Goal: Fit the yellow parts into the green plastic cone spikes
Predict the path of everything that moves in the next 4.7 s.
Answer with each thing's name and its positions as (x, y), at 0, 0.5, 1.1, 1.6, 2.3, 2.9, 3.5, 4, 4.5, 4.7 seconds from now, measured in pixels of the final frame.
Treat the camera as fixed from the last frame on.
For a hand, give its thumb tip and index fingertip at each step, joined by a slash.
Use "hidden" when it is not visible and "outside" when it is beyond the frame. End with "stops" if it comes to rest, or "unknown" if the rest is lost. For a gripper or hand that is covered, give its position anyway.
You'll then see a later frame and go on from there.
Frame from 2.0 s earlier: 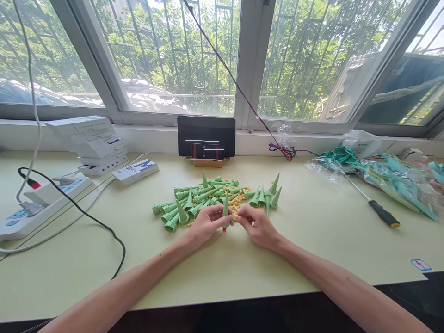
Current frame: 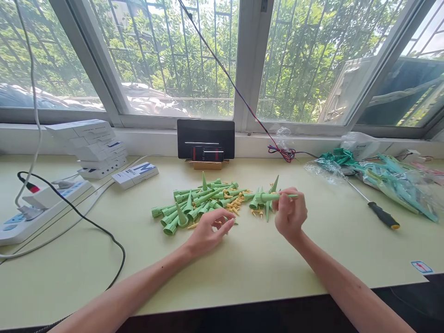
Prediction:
green plastic cone spike: (275, 196) (288, 182) (282, 187) (287, 181) (284, 171) (280, 172) stops
left hand: (235, 221)/(237, 221) (234, 219)/(234, 224) (234, 221)/(233, 227) stops
right hand: (282, 196)/(279, 198) (296, 175)/(292, 179) (279, 186)/(282, 190) (291, 178)/(291, 181) (288, 165)/(284, 166) (281, 166)/(278, 168) (280, 171)/(277, 173) (289, 171)/(289, 176) (271, 188)/(275, 196) (269, 188)/(276, 198)

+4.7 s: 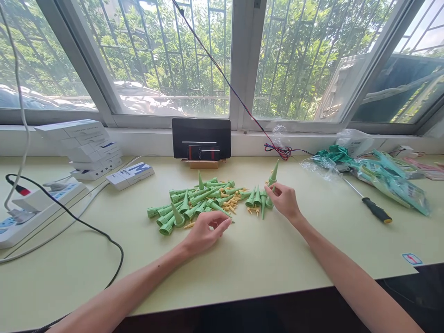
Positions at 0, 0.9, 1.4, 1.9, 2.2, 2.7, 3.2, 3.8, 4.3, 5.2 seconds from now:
green plastic cone spike: (269, 201) (240, 224) (236, 226) (228, 208) (224, 203) stops
left hand: (231, 221)/(230, 229) (232, 224)/(234, 222) (235, 236)/(237, 225) (230, 219)/(229, 210) (227, 215)/(225, 207) (228, 215)/(225, 208) (228, 215)/(227, 208) (226, 211)/(227, 204) stops
right hand: (265, 186)/(272, 196) (245, 204)/(243, 215) (240, 210)/(237, 219) (245, 203)/(244, 205) (240, 206)/(235, 197) (238, 207)/(232, 197) (238, 208)/(233, 200) (238, 207)/(234, 204) (238, 207)/(236, 202) (233, 214)/(234, 203)

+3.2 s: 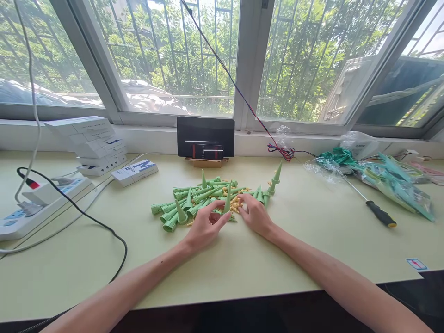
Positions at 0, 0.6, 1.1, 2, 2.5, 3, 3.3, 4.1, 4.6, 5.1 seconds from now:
right hand: (241, 207)/(236, 199) (241, 206)/(236, 203) (241, 206)/(239, 201) (236, 213)/(237, 202) (236, 213)/(237, 204) (238, 212)/(237, 206) (237, 212)/(237, 207) (238, 212)/(235, 209) (239, 212)/(237, 211) (240, 211)/(238, 213)

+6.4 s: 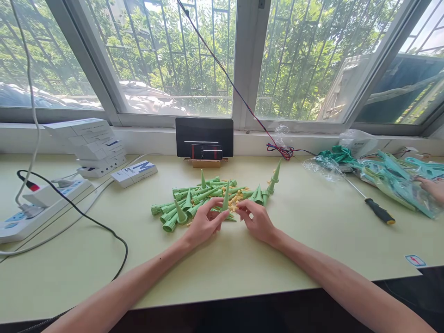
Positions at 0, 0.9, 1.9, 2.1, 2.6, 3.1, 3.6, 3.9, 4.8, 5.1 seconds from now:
right hand: (238, 210)/(237, 211) (238, 212)/(239, 216) (239, 208)/(239, 217) (238, 210)/(236, 210) (238, 211)/(237, 213) (239, 210)/(239, 215) (239, 210)/(240, 218) stops

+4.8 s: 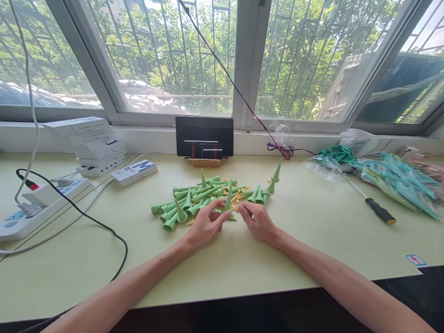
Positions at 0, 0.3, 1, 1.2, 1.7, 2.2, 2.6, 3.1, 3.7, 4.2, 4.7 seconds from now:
green plastic cone spike: (228, 203) (230, 203) (231, 208) (230, 210) (229, 213) (229, 214) (227, 214) (228, 214) (227, 213) (229, 209) (229, 203)
left hand: (230, 212)/(229, 204) (231, 214)/(230, 203) (235, 223)/(234, 204) (236, 224)/(235, 205) (236, 227)/(237, 208) (235, 226)/(235, 210) (232, 226)/(235, 210) (232, 226)/(233, 210) (231, 225)/(233, 209) (232, 216)/(236, 203) (230, 212)/(232, 198)
right hand: (240, 208)/(242, 218) (237, 211)/(241, 220) (234, 216)/(244, 227) (234, 217)/(244, 228) (234, 218)/(242, 230) (234, 218)/(238, 228) (233, 218)/(237, 227) (234, 217)/(236, 226) (234, 216)/(241, 226) (237, 210)/(239, 220) (235, 211)/(233, 214)

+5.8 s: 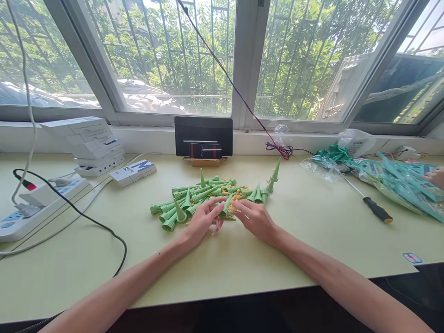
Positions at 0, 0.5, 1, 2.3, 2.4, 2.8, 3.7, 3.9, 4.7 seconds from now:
green plastic cone spike: (227, 204) (225, 208) (226, 208) (227, 204) (227, 204) (227, 206) (230, 208) (229, 207) (226, 216)
left hand: (226, 204)/(229, 199) (225, 203)/(229, 200) (228, 207)/(228, 201) (231, 217)/(231, 202) (231, 217)/(233, 203) (231, 217)/(234, 203) (231, 220)/(234, 202) (232, 218)/(236, 203) (229, 208)/(229, 201)
right hand: (234, 212)/(227, 204) (235, 212)/(228, 206) (234, 213)/(230, 209) (236, 212)/(239, 220) (235, 212)/(240, 221) (235, 210)/(242, 222) (236, 208)/(239, 220) (236, 207)/(240, 218) (237, 210)/(236, 215)

